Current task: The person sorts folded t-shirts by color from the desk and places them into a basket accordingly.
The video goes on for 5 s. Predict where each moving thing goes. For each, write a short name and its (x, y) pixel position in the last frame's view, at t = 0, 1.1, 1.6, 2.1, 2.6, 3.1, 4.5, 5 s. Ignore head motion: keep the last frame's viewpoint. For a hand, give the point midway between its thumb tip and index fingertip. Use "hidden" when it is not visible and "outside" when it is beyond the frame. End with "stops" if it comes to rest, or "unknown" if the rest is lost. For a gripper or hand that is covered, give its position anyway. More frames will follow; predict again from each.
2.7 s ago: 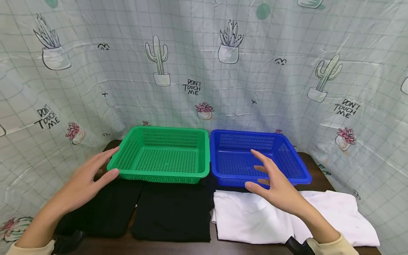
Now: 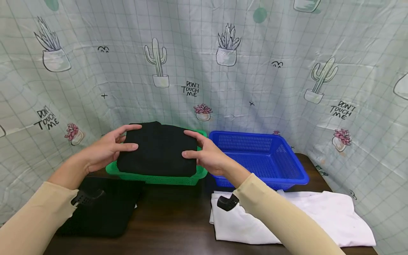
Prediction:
folded black t-shirt: (157, 149) (163, 150) (161, 154) (162, 159) stops
left hand: (142, 135) (152, 140) (152, 145) (152, 152) (152, 154) (147, 146) (86, 177) (88, 188)
right hand: (185, 141) (185, 144) (183, 149) (180, 154) (177, 154) (178, 149) (167, 185) (160, 196)

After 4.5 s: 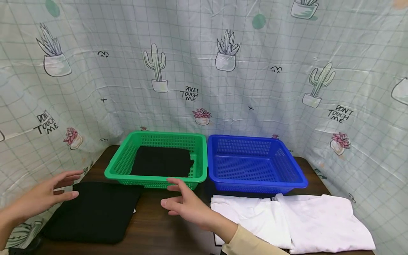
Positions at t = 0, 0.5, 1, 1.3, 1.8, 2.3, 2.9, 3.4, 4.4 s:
folded black t-shirt: (94, 212) (94, 212) (94, 212) (101, 213) (112, 215) (115, 214) (120, 215) (115, 213) (154, 151)
left hand: (86, 179) (87, 191) (90, 196) (93, 197) (104, 196) (107, 197) (114, 195) (106, 190) (141, 134)
right hand: (166, 188) (159, 199) (153, 200) (148, 200) (145, 200) (144, 198) (143, 201) (142, 198) (176, 140)

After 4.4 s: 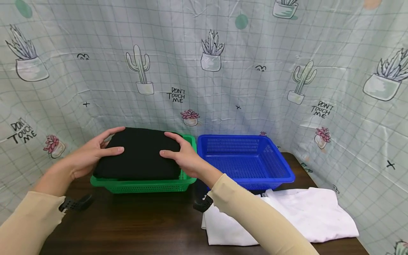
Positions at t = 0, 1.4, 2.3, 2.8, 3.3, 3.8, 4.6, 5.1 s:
folded black t-shirt: (140, 154) (151, 159) (152, 162) stops
left hand: (127, 137) (141, 145) (140, 152) (140, 154) (140, 156) (141, 156) (141, 149) (168, 162)
right hand: (164, 142) (170, 148) (169, 155) (170, 156) (170, 157) (169, 156) (186, 149) (239, 165)

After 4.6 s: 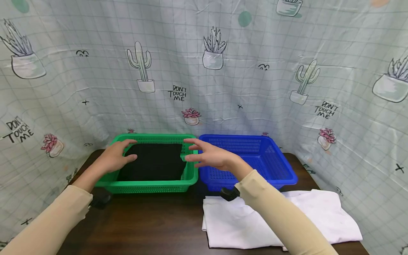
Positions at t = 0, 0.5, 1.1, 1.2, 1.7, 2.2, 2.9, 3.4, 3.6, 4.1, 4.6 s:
folded white t-shirt: (242, 221) (242, 221) (242, 221) (242, 221) (239, 221) (236, 221) (232, 218) (239, 213) (245, 206) (252, 164) (247, 154)
left hand: (141, 149) (168, 162) (196, 198) (200, 201) (210, 207) (213, 207) (215, 210) (220, 205) (225, 196) (235, 154) (232, 147)
right hand: (186, 149) (241, 166) (273, 198) (274, 203) (270, 211) (259, 208) (247, 210) (256, 202) (265, 193) (271, 156) (262, 147)

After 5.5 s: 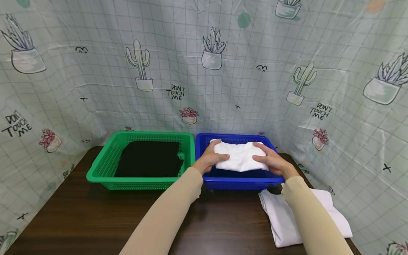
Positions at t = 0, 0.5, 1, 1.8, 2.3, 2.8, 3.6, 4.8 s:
folded white t-shirt: (239, 156) (239, 159) (239, 161) (239, 165) stops
left hand: (226, 147) (226, 151) (225, 153) (225, 158) (226, 156) (227, 150) (247, 161) (269, 206)
right hand: (252, 149) (252, 152) (251, 154) (251, 161) (250, 160) (255, 155) (300, 166) (321, 203)

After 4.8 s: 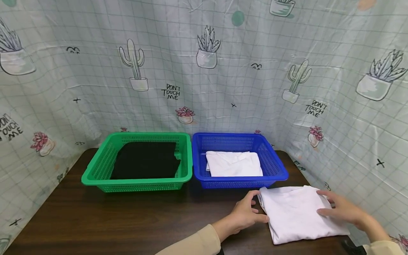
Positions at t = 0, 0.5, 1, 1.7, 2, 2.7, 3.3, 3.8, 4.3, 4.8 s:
folded pinkish-white t-shirt: (301, 213) (300, 214) (291, 213) (293, 216) (290, 214) (286, 214) (283, 213) (291, 201) (264, 167) (243, 153)
left hand: (266, 204) (270, 205) (267, 204) (263, 203) (265, 204) (266, 205) (266, 206) (273, 194) (248, 157) (227, 144)
right hand: (317, 199) (313, 198) (304, 199) (314, 202) (307, 199) (299, 203) (296, 202) (303, 185) (280, 156) (260, 146)

